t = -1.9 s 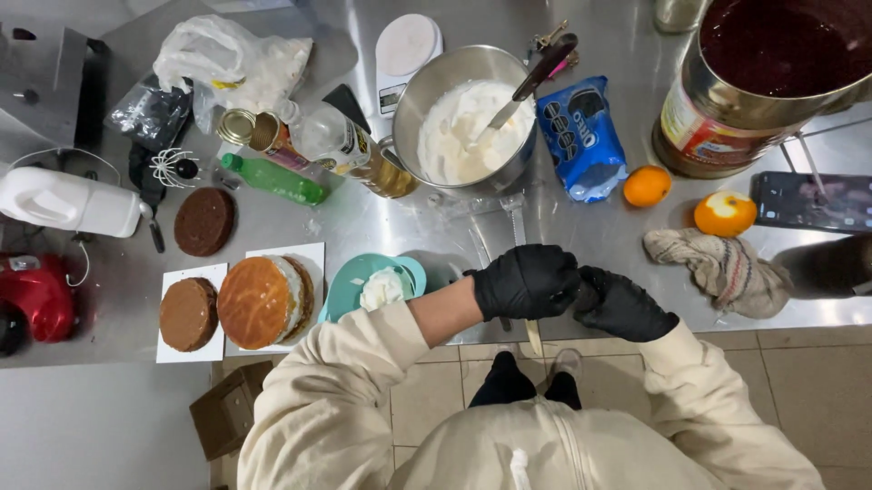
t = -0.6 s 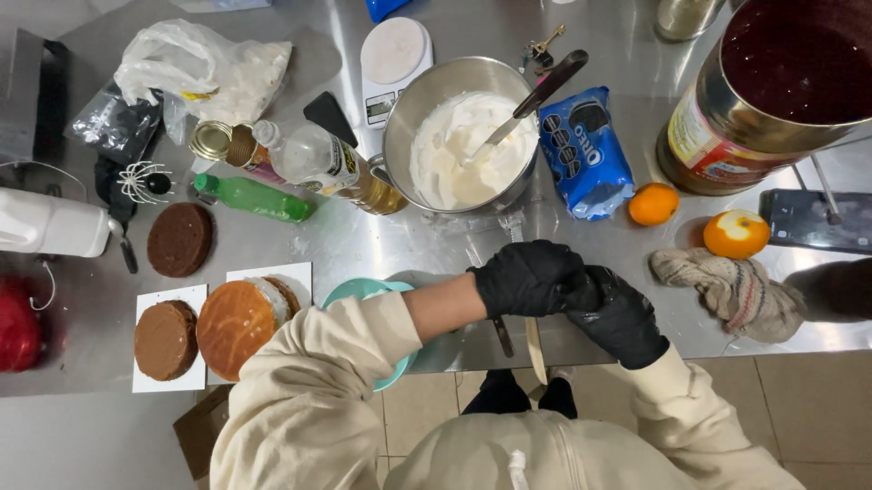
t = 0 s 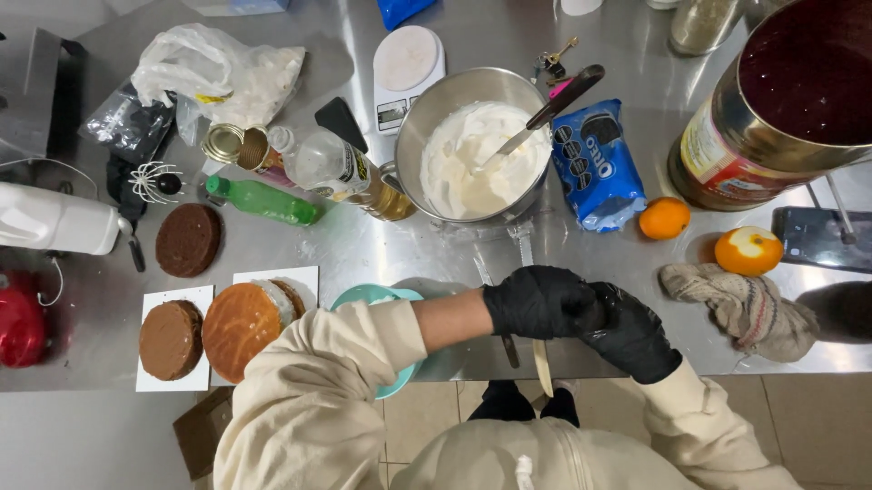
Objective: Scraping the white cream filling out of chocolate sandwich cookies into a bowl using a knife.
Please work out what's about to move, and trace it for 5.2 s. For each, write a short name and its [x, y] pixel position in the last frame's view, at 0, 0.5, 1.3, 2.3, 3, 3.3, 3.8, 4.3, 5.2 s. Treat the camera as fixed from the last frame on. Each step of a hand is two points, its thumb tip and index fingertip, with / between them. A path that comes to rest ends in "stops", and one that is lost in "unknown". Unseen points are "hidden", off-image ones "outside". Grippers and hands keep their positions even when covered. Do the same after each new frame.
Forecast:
clear plastic sleeve of sandwich cookies: [601, 308] [631, 296] [838, 216] [624, 263] [600, 281] [591, 278] [581, 282] [572, 296] [585, 283]
left hand: [581, 326]/[582, 313] [598, 304]/[592, 298] [546, 233]/[551, 234] [582, 296]/[596, 223] [582, 277]/[583, 262] [577, 280]/[576, 265] [568, 284]/[553, 279] [562, 303]/[555, 283] [552, 318]/[553, 318]
right hand: [572, 313]/[582, 294] [584, 304]/[589, 284] [657, 238]/[735, 169] [578, 283]/[597, 259] [572, 285]/[578, 276] [567, 295]/[577, 276] [568, 291]/[573, 277] [562, 309]/[566, 300] [564, 296]/[584, 280]

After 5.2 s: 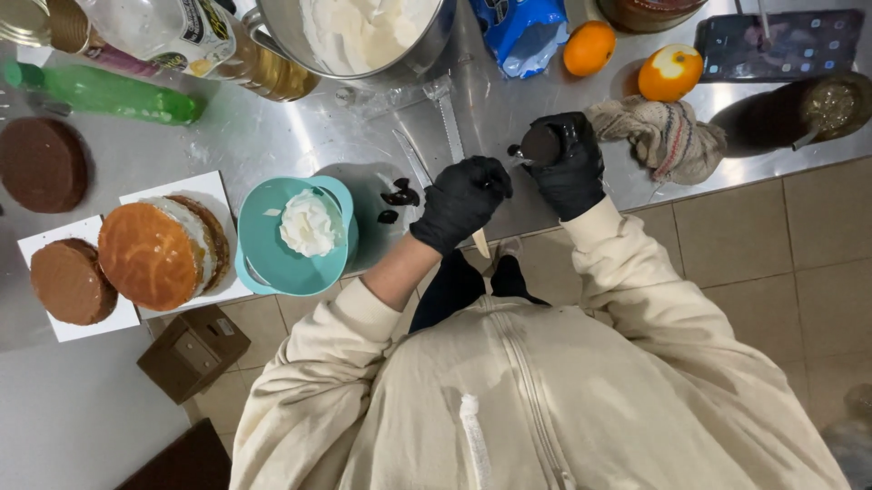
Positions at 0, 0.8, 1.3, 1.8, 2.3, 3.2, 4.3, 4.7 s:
clear plastic sleeve of sandwich cookies: [540, 146] [545, 153] [533, 148] [516, 131] [538, 123] stops
chocolate sandwich cookie: hidden hidden hidden [579, 161] [462, 209] [419, 230] [638, 154] [641, 171]
left hand: [502, 182]/[502, 181] [540, 183]/[532, 126] [489, 146]/[506, 120] [517, 150]/[523, 104] [459, 208]/[472, 194] [377, 234]/[402, 208] [576, 104]/[583, 74] [600, 89]/[596, 33]
right hand: [514, 151]/[536, 129] [530, 176]/[546, 131] [566, 160]/[565, 136] [564, 181]/[587, 138] [456, 230]/[447, 194] [417, 247]/[412, 207] [637, 168]/[641, 131] [640, 186]/[646, 148]

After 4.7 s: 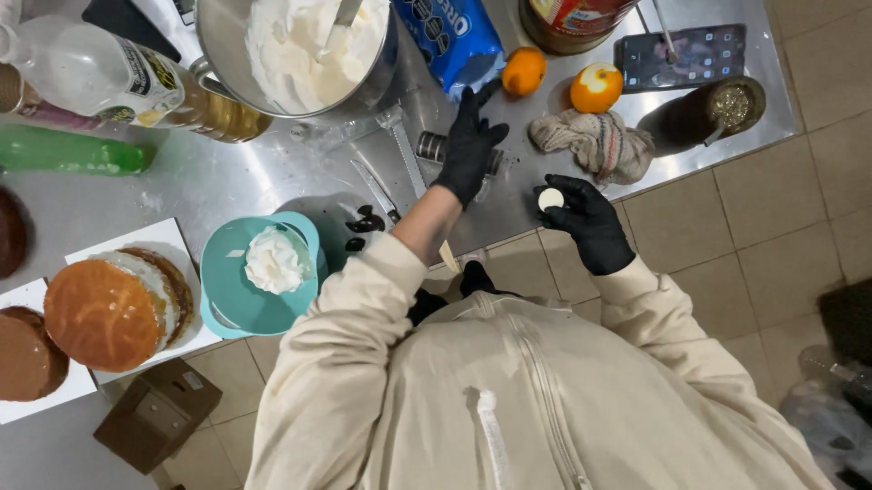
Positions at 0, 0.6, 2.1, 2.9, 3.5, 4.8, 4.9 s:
small dark-handled knife: [380, 195] [380, 195] [291, 288] [269, 284] [359, 229] [495, 155] [502, 158]
chocolate sandwich cookie: [550, 200] [348, 208] [246, 283] [226, 292] [238, 264] hidden hidden
left hand: [507, 131]/[495, 84] [343, 212]/[345, 184] [229, 295]/[234, 263] [233, 300]/[218, 274] [240, 267]/[232, 236] [390, 213]/[390, 192] [408, 206]/[407, 182]
right hand: [551, 213]/[552, 180] [408, 240]/[393, 197] [334, 295]/[300, 275] [317, 285]/[288, 277] [378, 253]/[370, 235] [498, 192]/[501, 182] [506, 193]/[510, 187]

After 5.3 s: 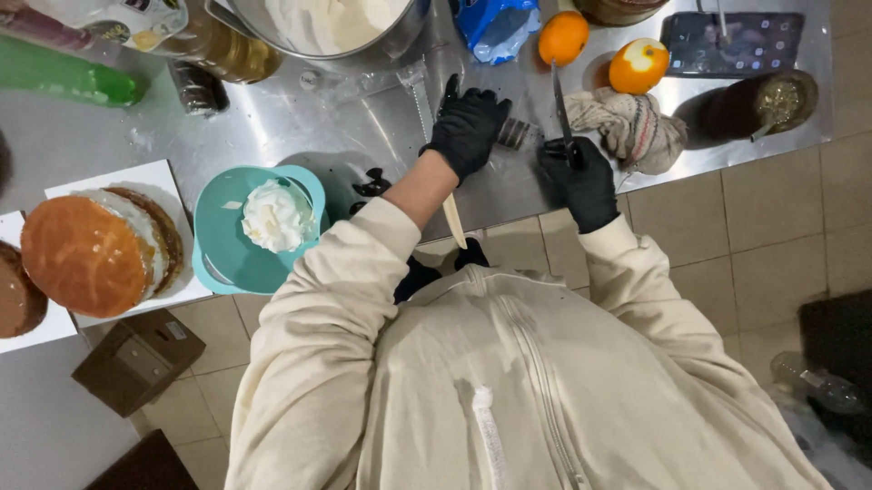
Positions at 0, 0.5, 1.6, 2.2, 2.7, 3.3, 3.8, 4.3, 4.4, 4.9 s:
clear plastic sleeve of sandwich cookies: [503, 129] [522, 133] [519, 130] [495, 123] [490, 109] [486, 116] [482, 113] [479, 119] stops
small dark-handled knife: [564, 122] [557, 133] [560, 136] [554, 128] [558, 127] [571, 128] [562, 128] [532, 121] [547, 128] [560, 122]
chocolate sandwich cookie: hidden hidden hidden hidden [544, 152] [557, 165] [547, 162] [530, 155] [537, 160] [547, 162]
chocolate sandwich cookie: hidden hidden hidden hidden [525, 136] [531, 146] [534, 156] stops
left hand: [488, 121]/[505, 104] [504, 128]/[514, 120] [512, 132]/[523, 123] [514, 127]/[513, 126] [509, 119]/[506, 110] [513, 115]/[502, 100] [494, 126]/[513, 109] [498, 132]/[511, 125] [497, 130]/[517, 119] [532, 185]/[553, 135]
right hand: [545, 159]/[556, 150] [550, 152]/[535, 132] [547, 149]/[532, 132] [549, 157]/[534, 133] [542, 161]/[543, 148] [560, 167]/[564, 165] [550, 167]/[549, 160] [538, 166]/[535, 157] [549, 168]/[546, 161] [552, 174]/[559, 161]

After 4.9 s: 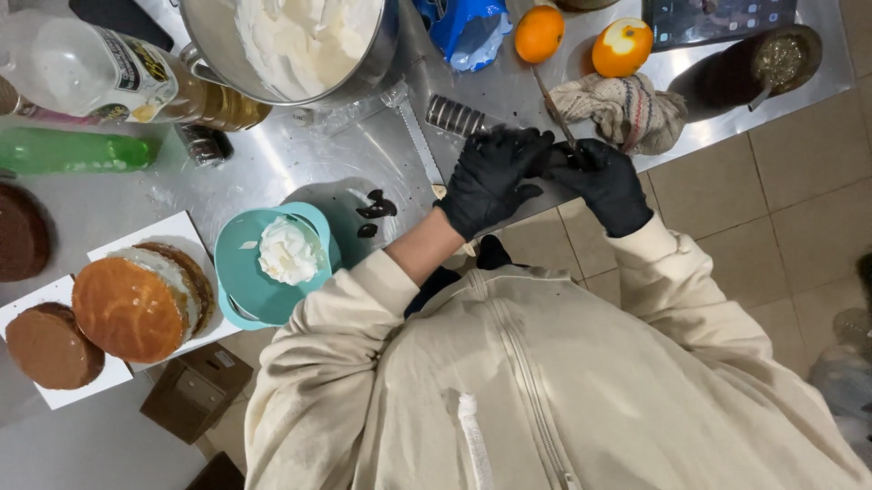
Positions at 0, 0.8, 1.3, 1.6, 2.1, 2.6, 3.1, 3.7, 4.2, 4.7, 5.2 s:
small dark-handled knife: [559, 120] [436, 129] [378, 151] [387, 150] [492, 47] [464, 152] [365, 219] [338, 256] [349, 221] [456, 152] [581, 146]
chocolate sandwich cookie: [548, 162] [452, 177] [368, 216] [369, 218] [397, 212] [362, 209] [305, 235] [279, 253] [279, 252] [374, 189] hidden
chocolate cookie half with cream smear: hidden hidden [373, 219] [373, 217] [414, 151] [460, 77] [460, 77] [460, 77] [460, 77] [460, 77] hidden
left hand: [534, 187]/[549, 135] [460, 205]/[437, 164] [381, 234]/[364, 189] [367, 228]/[367, 187] [392, 220]/[400, 182] [343, 215]/[357, 178] [289, 245]/[289, 210] [262, 262]/[259, 230] [272, 258]/[262, 233] [372, 194]/[368, 162] [509, 62]/[502, 10]
right hand: [556, 173]/[562, 158] [458, 196]/[451, 166] [413, 218]/[399, 180] [411, 215]/[400, 176] [519, 90]/[516, 55] [484, 179]/[471, 149] [404, 236]/[384, 214] [369, 263]/[347, 246] [388, 236]/[369, 219] [487, 193]/[482, 163] [601, 183]/[600, 158]

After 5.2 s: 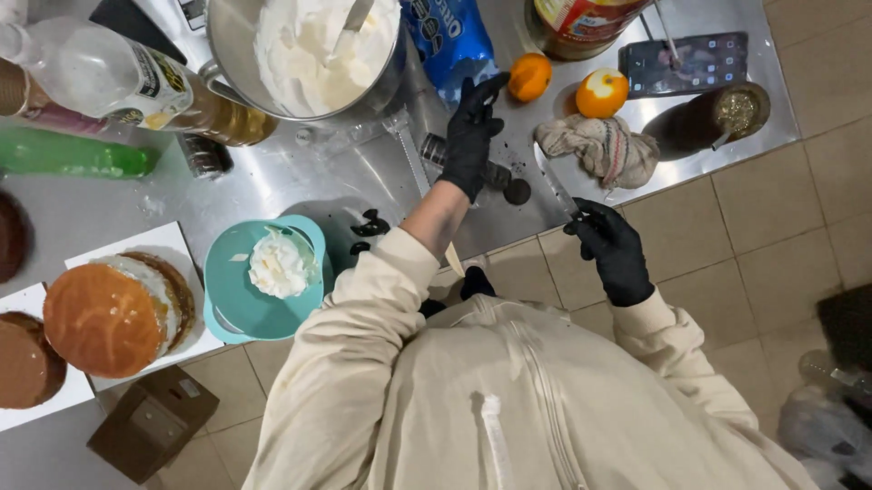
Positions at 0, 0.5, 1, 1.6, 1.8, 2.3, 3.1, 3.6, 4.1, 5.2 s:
small dark-handled knife: [561, 192] [549, 197] [543, 192] [525, 162] [479, 176] [346, 252] [326, 259] [350, 253] [429, 200] [438, 185]
chocolate sandwich cookie: [516, 191] [516, 191] [516, 191] [514, 192] [462, 216] [305, 259] [280, 269] [302, 256] [380, 212] [422, 223]
left hand: [495, 117]/[490, 74] [472, 103]/[472, 89] [463, 127]/[442, 85] [473, 199]/[469, 185] [454, 215]/[455, 186] [307, 258]/[305, 230] [286, 270]/[282, 242] [310, 247]/[314, 217] [396, 207]/[384, 177] [404, 231]/[413, 206]
right hand: [580, 225]/[578, 203] [572, 229]/[568, 208] [565, 224]/[562, 204] [504, 204]/[525, 182] [466, 232]/[481, 190] [388, 275]/[362, 247] [364, 284]/[340, 256] [388, 278]/[364, 249] [446, 242]/[445, 218] [443, 225]/[440, 211]

